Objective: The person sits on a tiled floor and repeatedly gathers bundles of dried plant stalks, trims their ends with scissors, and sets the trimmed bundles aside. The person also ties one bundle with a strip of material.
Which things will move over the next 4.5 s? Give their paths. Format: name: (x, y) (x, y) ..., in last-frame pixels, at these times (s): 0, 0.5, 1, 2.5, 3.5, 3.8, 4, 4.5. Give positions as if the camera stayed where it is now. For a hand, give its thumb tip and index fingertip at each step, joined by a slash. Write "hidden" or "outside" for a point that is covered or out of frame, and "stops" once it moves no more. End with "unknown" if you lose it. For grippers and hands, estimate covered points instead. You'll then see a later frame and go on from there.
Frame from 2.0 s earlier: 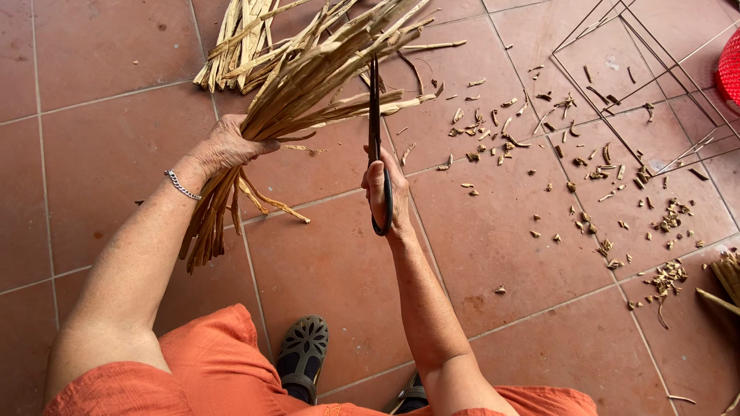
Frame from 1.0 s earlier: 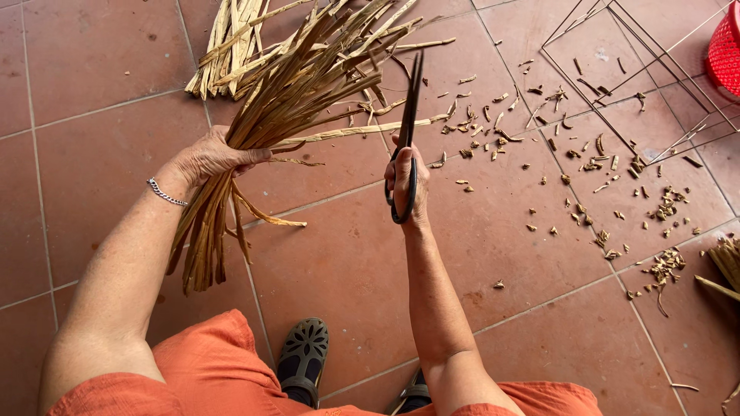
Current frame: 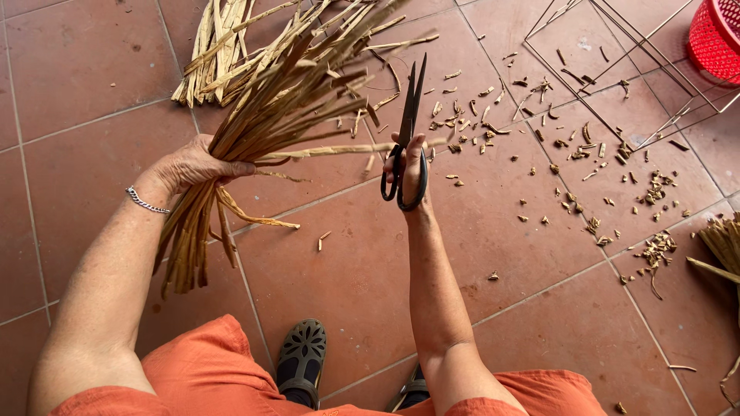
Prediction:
large black scissors: (407, 136) (418, 138) (427, 138) (341, 168) (375, 143) stops
left hand: (252, 171)/(247, 167) (252, 172)/(246, 175) (250, 149)/(245, 163) (261, 140)/(256, 154) (259, 150)/(251, 161) (264, 161)/(253, 168) (264, 163)/(251, 169) (264, 169)/(246, 176)
right hand: (423, 138)/(393, 137) (430, 137)/(399, 144) (439, 143)/(403, 140) (359, 169)/(320, 172) (379, 149)/(357, 150) (381, 142)/(370, 147) stops

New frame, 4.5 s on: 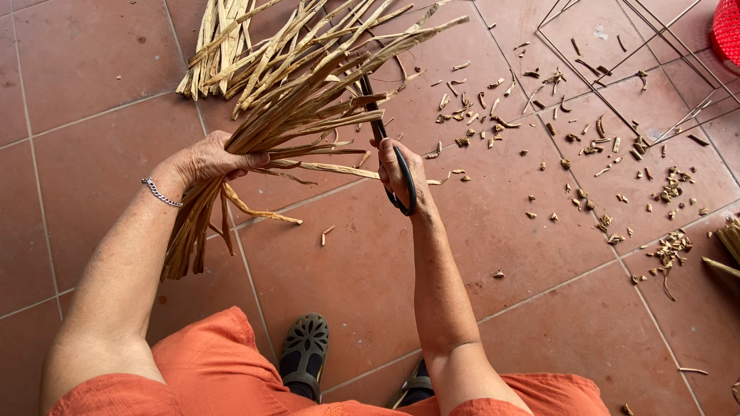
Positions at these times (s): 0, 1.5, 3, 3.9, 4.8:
bundle of dried plant stalks: (252, 134) (255, 140) (225, 116) (228, 122) (236, 123)
large black scissors: (382, 139) (460, 135) (346, 157) (366, 146) (404, 137)
left hand: (267, 163)/(249, 169) (271, 174)/(257, 168) (230, 105)/(236, 104) (247, 106)/(247, 111) (250, 104)/(252, 111)
right hand: (387, 140)/(374, 145) (482, 132)/(438, 128) (368, 158)/(336, 162) (354, 159)/(359, 155) (403, 143)/(390, 146)

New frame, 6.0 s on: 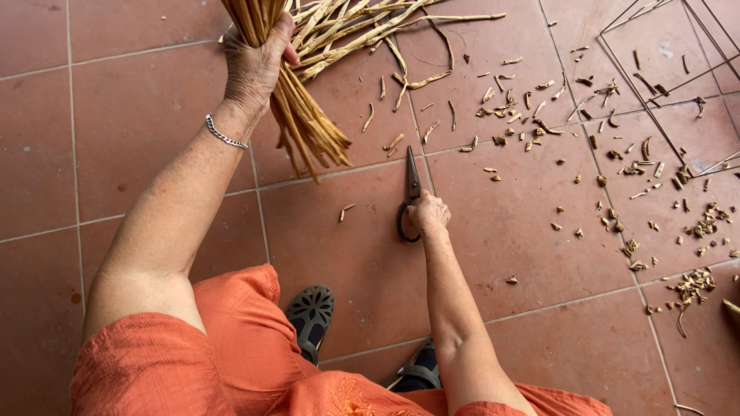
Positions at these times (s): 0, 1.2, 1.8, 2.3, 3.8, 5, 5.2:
bundle of dried plant stalks: (261, 29) (303, 63) (240, 71) (304, 182) (285, 179) (343, 115) (325, 122)
large black scissors: (413, 194) (417, 204) (417, 204) (417, 204) (412, 195) (471, 118) (435, 128)
left hand: (289, 16)/(292, 30) (319, 47)/(329, 72) (269, 67)/(282, 84) (339, 215)/(328, 204) (327, 149)/(322, 140) (368, 69)/(367, 86) (355, 84)/(353, 98)
right hand: (408, 207)/(420, 197) (322, 184)/(340, 132) (355, 154)/(360, 141) (360, 188)/(355, 178) (403, 215)/(417, 196) (460, 121)/(443, 110) (436, 141)/(414, 119)

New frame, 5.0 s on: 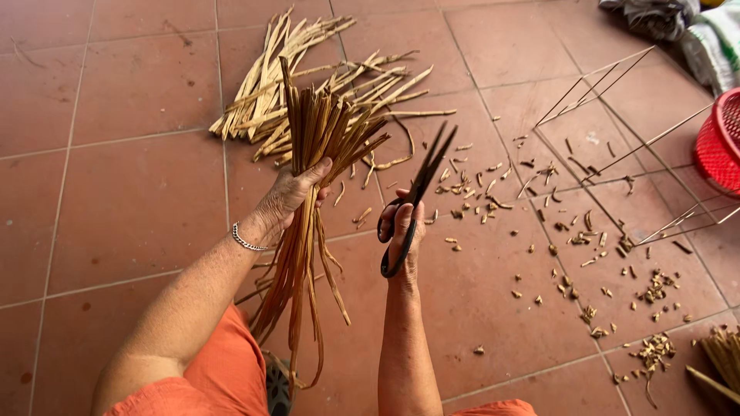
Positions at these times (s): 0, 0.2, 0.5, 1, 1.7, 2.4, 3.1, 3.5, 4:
bundle of dried plant stalks: (308, 196) (292, 203) (280, 210) (286, 219) (279, 217) (276, 218) (277, 220) (281, 223) (284, 216)
large black scissors: (414, 201) (383, 210) (359, 209) (365, 210) (358, 209) (365, 214) (339, 215) (346, 217) (333, 217)
left hand: (328, 161)/(330, 172) (318, 172)/(318, 182) (310, 185)/(306, 196) (321, 205)/(313, 208) (309, 192)/(306, 200) (296, 184)/(300, 204) (312, 200)/(302, 211) (316, 218)/(307, 214) (312, 207)/(304, 196)
right hand: (409, 203)/(398, 192) (388, 220)/(373, 199) (369, 218)/(353, 197) (370, 216)/(353, 208) (366, 219)/(348, 200) (369, 224)/(348, 206) (347, 223)/(332, 203) (352, 224)/(332, 216) (329, 226)/(340, 201)

